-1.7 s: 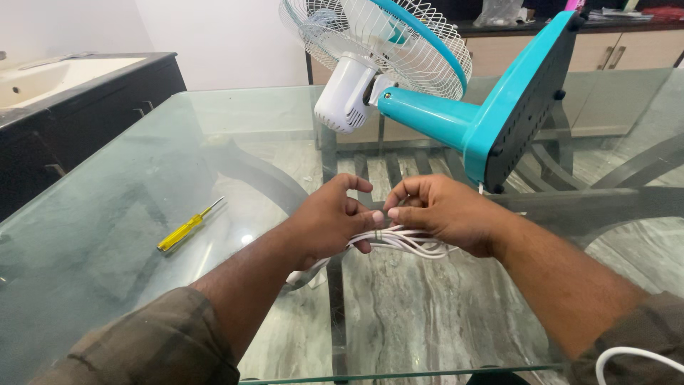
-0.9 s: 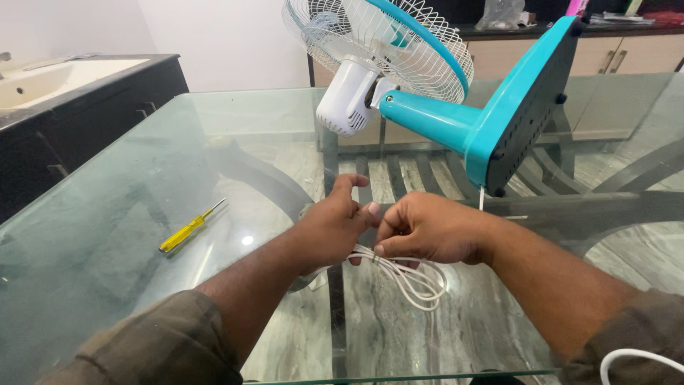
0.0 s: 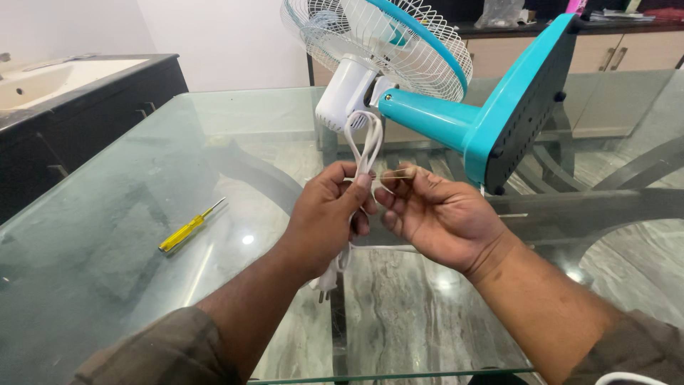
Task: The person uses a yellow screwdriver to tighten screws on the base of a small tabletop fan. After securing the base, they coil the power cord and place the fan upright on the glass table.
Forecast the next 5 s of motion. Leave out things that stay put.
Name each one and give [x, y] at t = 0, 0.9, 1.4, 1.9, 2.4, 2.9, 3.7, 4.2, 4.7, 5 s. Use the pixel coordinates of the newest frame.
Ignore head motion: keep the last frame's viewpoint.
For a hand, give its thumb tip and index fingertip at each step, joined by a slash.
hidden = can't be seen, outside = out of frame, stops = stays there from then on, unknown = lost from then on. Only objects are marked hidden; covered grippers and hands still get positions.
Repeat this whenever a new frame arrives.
white power cord with plug: [356, 198] [357, 217] [367, 202] [392, 192] [392, 220] [382, 215] [381, 210] [368, 213] [376, 199] [373, 200]
thin brown cord tie: [389, 175] [399, 178] [398, 169] [400, 176] [402, 184] [401, 187] hidden hidden hidden hidden
left hand: [366, 179]/[373, 183] [362, 186]/[372, 194] [377, 176]/[366, 162] [398, 203]/[400, 182] [393, 209]/[375, 203] [379, 192]/[369, 197] [385, 197]/[378, 210] [364, 186]/[372, 206] [382, 204]/[374, 194] [374, 198]/[355, 217]
right hand: [420, 174]/[406, 175] [422, 149]/[425, 155] [411, 152]/[445, 141] [387, 179]/[388, 181] [396, 174]/[391, 207] [398, 181]/[384, 198] [400, 184]/[383, 184] [387, 184]/[371, 187] [396, 177]/[380, 196] [386, 179]/[373, 197]

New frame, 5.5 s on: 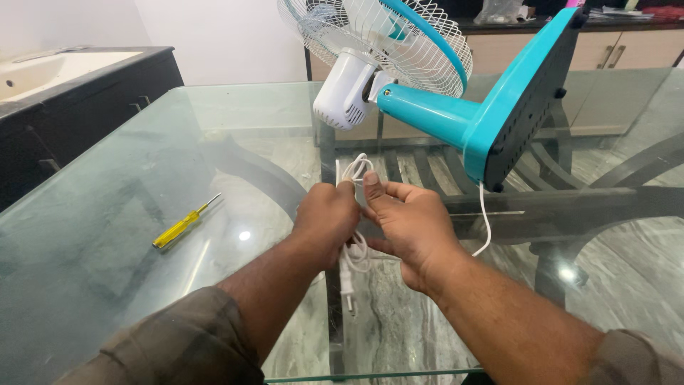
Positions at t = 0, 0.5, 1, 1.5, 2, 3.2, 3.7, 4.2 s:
teal and white table fan: [409, 106] [409, 106] [409, 106] [409, 106] [409, 106] [395, 70] [403, 40] [402, 60]
white power cord with plug: [354, 214] [338, 216] [343, 206] [354, 143] [348, 71] stops
left hand: [348, 183]/[355, 211] [347, 186]/[354, 199] [343, 179]/[347, 177] [353, 93]/[362, 100] outside/[306, 9] outside [301, 5]/[244, 35] [273, 70]/[232, 128]
right hand: [368, 179]/[357, 194] [359, 228]/[359, 214] [454, 169]/[461, 172] [591, 35]/[599, 50] outside/[582, 16] [483, 75]/[483, 91] [496, 42]/[495, 49] [515, 50]/[512, 39]

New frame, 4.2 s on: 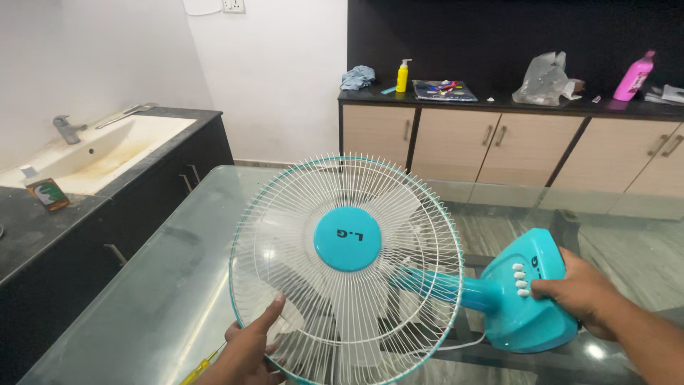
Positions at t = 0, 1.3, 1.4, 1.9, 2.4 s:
teal and white table fan: [411, 278] [437, 287] [443, 289] stops
left hand: [281, 299]/[241, 334] [298, 332]/[253, 290] [297, 337]/[257, 288] [291, 340]/[264, 286] [275, 283]/[265, 267]
right hand: [532, 289]/[532, 259] [564, 327]/[614, 318] [568, 337]/[622, 326] [589, 368]/[615, 360] [571, 356]/[594, 356]

